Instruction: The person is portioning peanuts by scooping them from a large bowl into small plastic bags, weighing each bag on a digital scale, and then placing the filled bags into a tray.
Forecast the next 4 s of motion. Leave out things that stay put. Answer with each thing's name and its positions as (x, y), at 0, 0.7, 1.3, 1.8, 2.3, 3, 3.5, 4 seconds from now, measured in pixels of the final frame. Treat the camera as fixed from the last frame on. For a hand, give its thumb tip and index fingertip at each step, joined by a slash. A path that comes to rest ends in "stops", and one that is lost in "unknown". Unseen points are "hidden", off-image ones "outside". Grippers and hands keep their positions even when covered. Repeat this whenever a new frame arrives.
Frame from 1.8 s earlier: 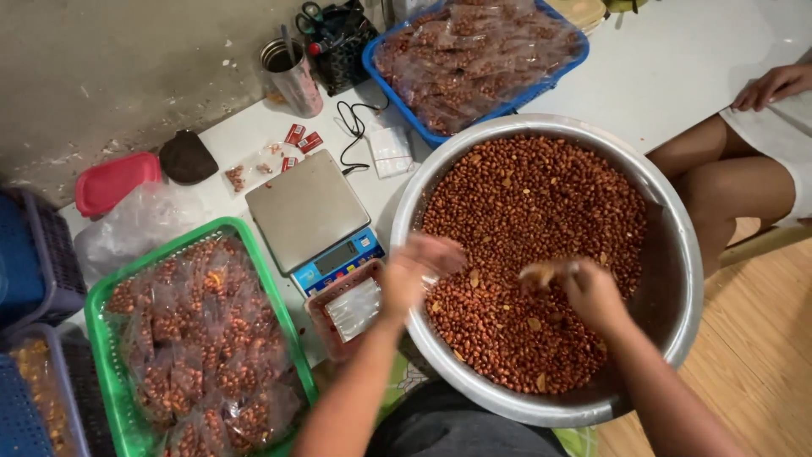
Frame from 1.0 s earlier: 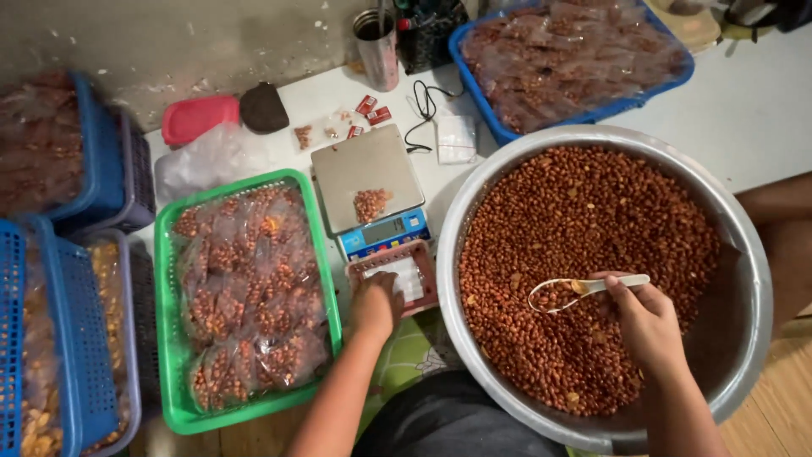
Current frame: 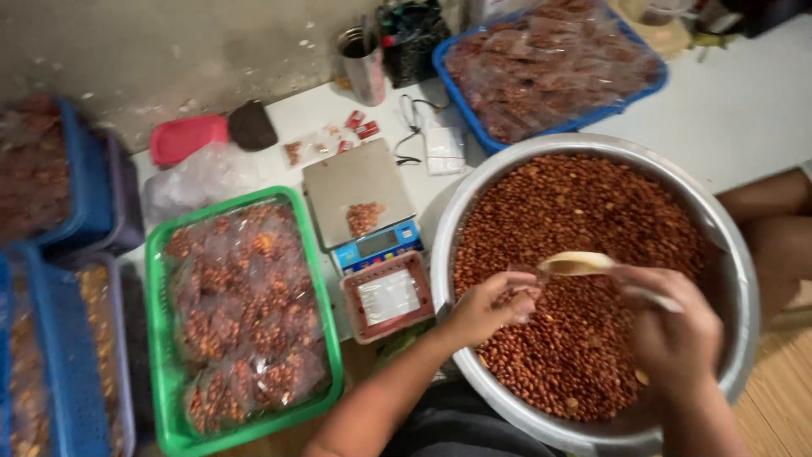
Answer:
white plastic spoon: (601, 269) (590, 301) (619, 277) (592, 297) (576, 299) (558, 302) (568, 302) (572, 292)
small clear peanut bag: (364, 217) (388, 215) (535, 315) (354, 198) (284, 335) hidden hidden hidden
small clear peanut bag: (518, 298) (360, 190) (360, 190) (350, 190) (285, 330) hidden hidden hidden
small clear peanut bag: hidden hidden hidden hidden hidden hidden (387, 278) (534, 308)
left hand: (528, 302)/(535, 284) (380, 216)/(379, 215) (541, 341)/(554, 287) (381, 221)/(387, 206) (311, 315)/(279, 307) (373, 311)/(392, 294) (393, 269)/(405, 274) (538, 326)/(537, 309)
right hand: (643, 294)/(620, 286) (609, 295)/(599, 293) (654, 279)/(636, 269) (619, 294)/(609, 288) unknown

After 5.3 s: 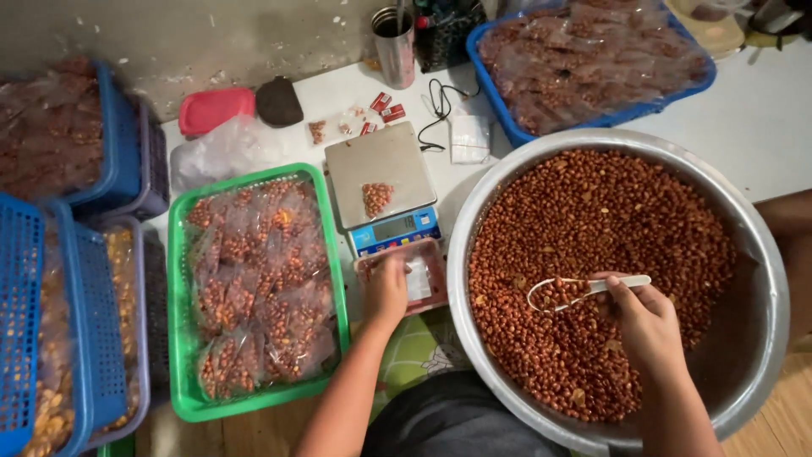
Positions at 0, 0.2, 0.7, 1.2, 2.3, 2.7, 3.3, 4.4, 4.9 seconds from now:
white plastic spoon: (585, 288) (592, 281) (618, 268) (629, 269) (634, 259) (645, 268) (625, 278) (583, 316) hidden
small clear peanut bag: (377, 197) (377, 197) (377, 197) (377, 197) (377, 197) (377, 197) (415, 208) (371, 185) (288, 293)
small clear peanut bag: hidden (424, 250) (540, 292) (542, 291) (558, 295) (467, 205) (370, 173) (363, 174) (281, 292)
left hand: (399, 268)/(405, 259) (418, 243)/(432, 231) (532, 296)/(532, 296) (538, 301)/(531, 296) (564, 318)/(565, 283) (452, 193)/(479, 209) (400, 204)/(399, 200) (391, 206)/(392, 186) (295, 273)/(269, 269)
right hand: (613, 278)/(593, 280) (621, 273)/(599, 274) (649, 258)/(625, 260) (664, 260)/(638, 260) (669, 255)/(647, 250) (682, 264)/(663, 260) (659, 281)/(644, 272) (607, 313)/(591, 312) unknown

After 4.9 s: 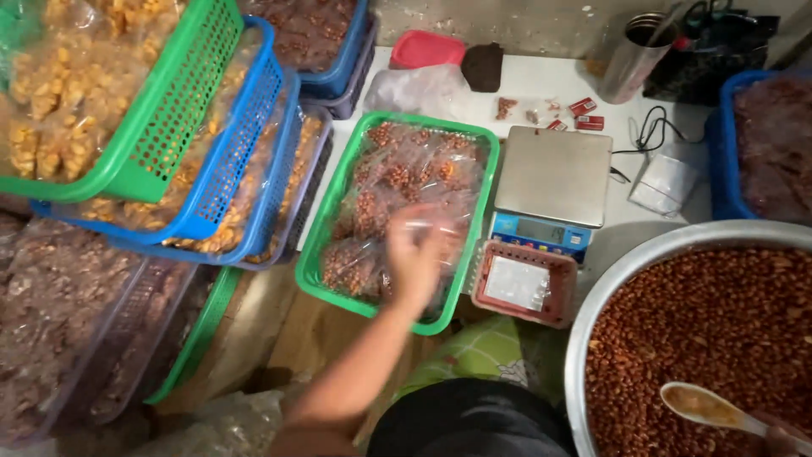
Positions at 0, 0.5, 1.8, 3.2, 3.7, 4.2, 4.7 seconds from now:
white plastic spoon: hidden hidden (739, 411) (717, 449) (733, 419) (773, 411) (780, 396)
small clear peanut bag: hidden hidden (541, 266) (546, 207) stops
small clear peanut bag: hidden hidden hidden hidden hidden (654, 335) (692, 380)
left hand: (452, 223)/(431, 207) (517, 284)/(520, 270) (542, 262)/(549, 272) (541, 287)/(542, 267) (522, 271)/(528, 262) (647, 348)/(649, 350) (684, 404)/(686, 376)

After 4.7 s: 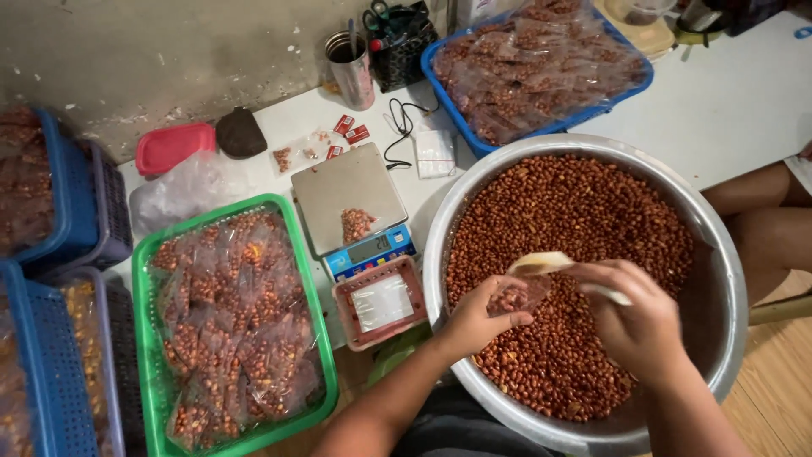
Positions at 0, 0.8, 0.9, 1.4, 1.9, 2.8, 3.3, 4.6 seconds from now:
white plastic spoon: (563, 270) (618, 285) (618, 286) (649, 313) (617, 358) hidden hidden (610, 296)
small clear peanut bag: (357, 223) (366, 237) (391, 241) (501, 305) (387, 240) (348, 208) stops
small clear peanut bag: (518, 296) (344, 195) (344, 195) (344, 195) (344, 195) (152, 355) hidden hidden
left hand: (528, 315)/(522, 289) (371, 232)/(369, 229) (375, 235)/(374, 231) (499, 291)/(514, 275) (394, 238)/(400, 231) (131, 363)/(130, 354) (286, 307)/(269, 299) (507, 298)/(516, 307)
right hand: (601, 290)/(575, 274) (653, 287)/(640, 279) (654, 287)/(641, 280) (687, 318)/(674, 310) (638, 350)/(630, 352) unknown

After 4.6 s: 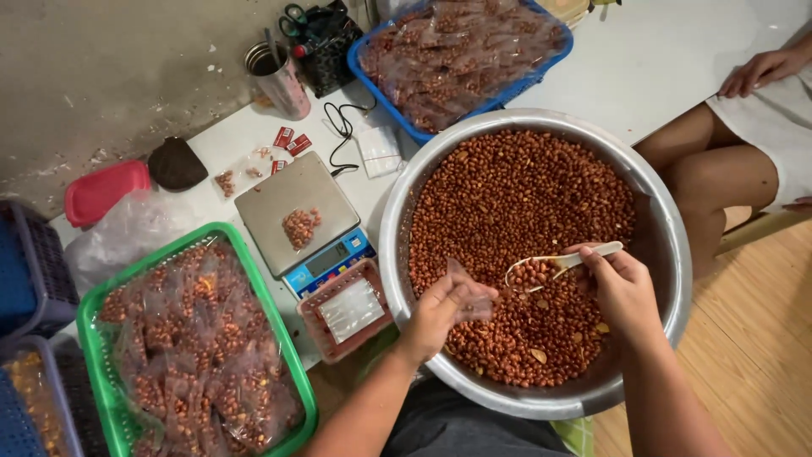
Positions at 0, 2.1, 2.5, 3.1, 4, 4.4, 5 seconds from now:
white plastic spoon: (560, 264) hidden (607, 297) (533, 300) (537, 289) (541, 276) (532, 265)
small clear peanut bag: (301, 227) (238, 395) hidden hidden hidden hidden hidden
small clear peanut bag: (467, 292) (282, 202) stops
small clear peanut bag: hidden hidden hidden (354, 299) (401, 290) (452, 298) (487, 306)
left hand: (464, 285)/(474, 292) (289, 403)/(261, 414) (333, 348)/(327, 334) (345, 293)/(346, 290) (396, 293)/(415, 288) (453, 290)/(473, 286) (500, 320)/(498, 302)

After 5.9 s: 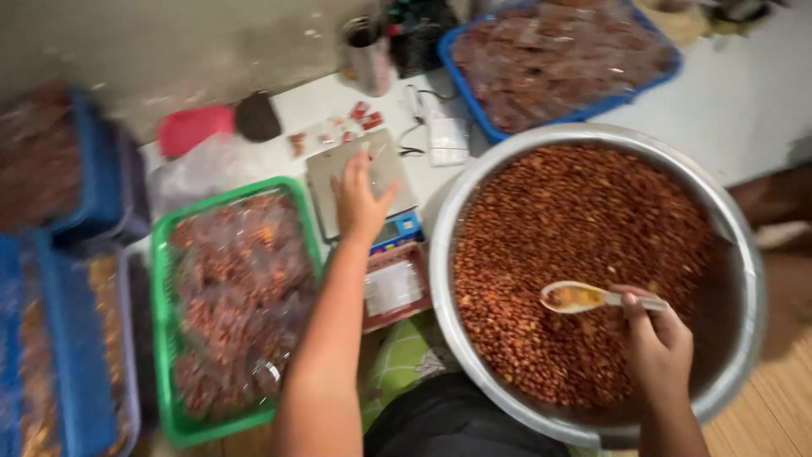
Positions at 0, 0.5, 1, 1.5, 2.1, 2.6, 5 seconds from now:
white plastic spoon: (599, 298) (625, 293) (628, 289) (593, 319) (614, 297) (618, 287) hidden
small clear peanut bag: (357, 165) (523, 302) (541, 313) (347, 193) (340, 185) (340, 185) hidden
small clear peanut bag: (412, 236) (355, 200) (355, 200) (411, 231) (494, 276) (520, 308) hidden
left hand: (393, 184)/(367, 156) (525, 322)/(540, 286) (534, 313)/(547, 299) (368, 188)/(363, 177) (493, 279)/(504, 262) (515, 298)/(528, 291) (391, 287)/(396, 287)
right hand: (629, 298)/(615, 292) (659, 294)/(643, 285) (662, 297)/(652, 286) (622, 314)/(611, 310) (647, 298)/(632, 289) (650, 296)/(640, 282) unknown

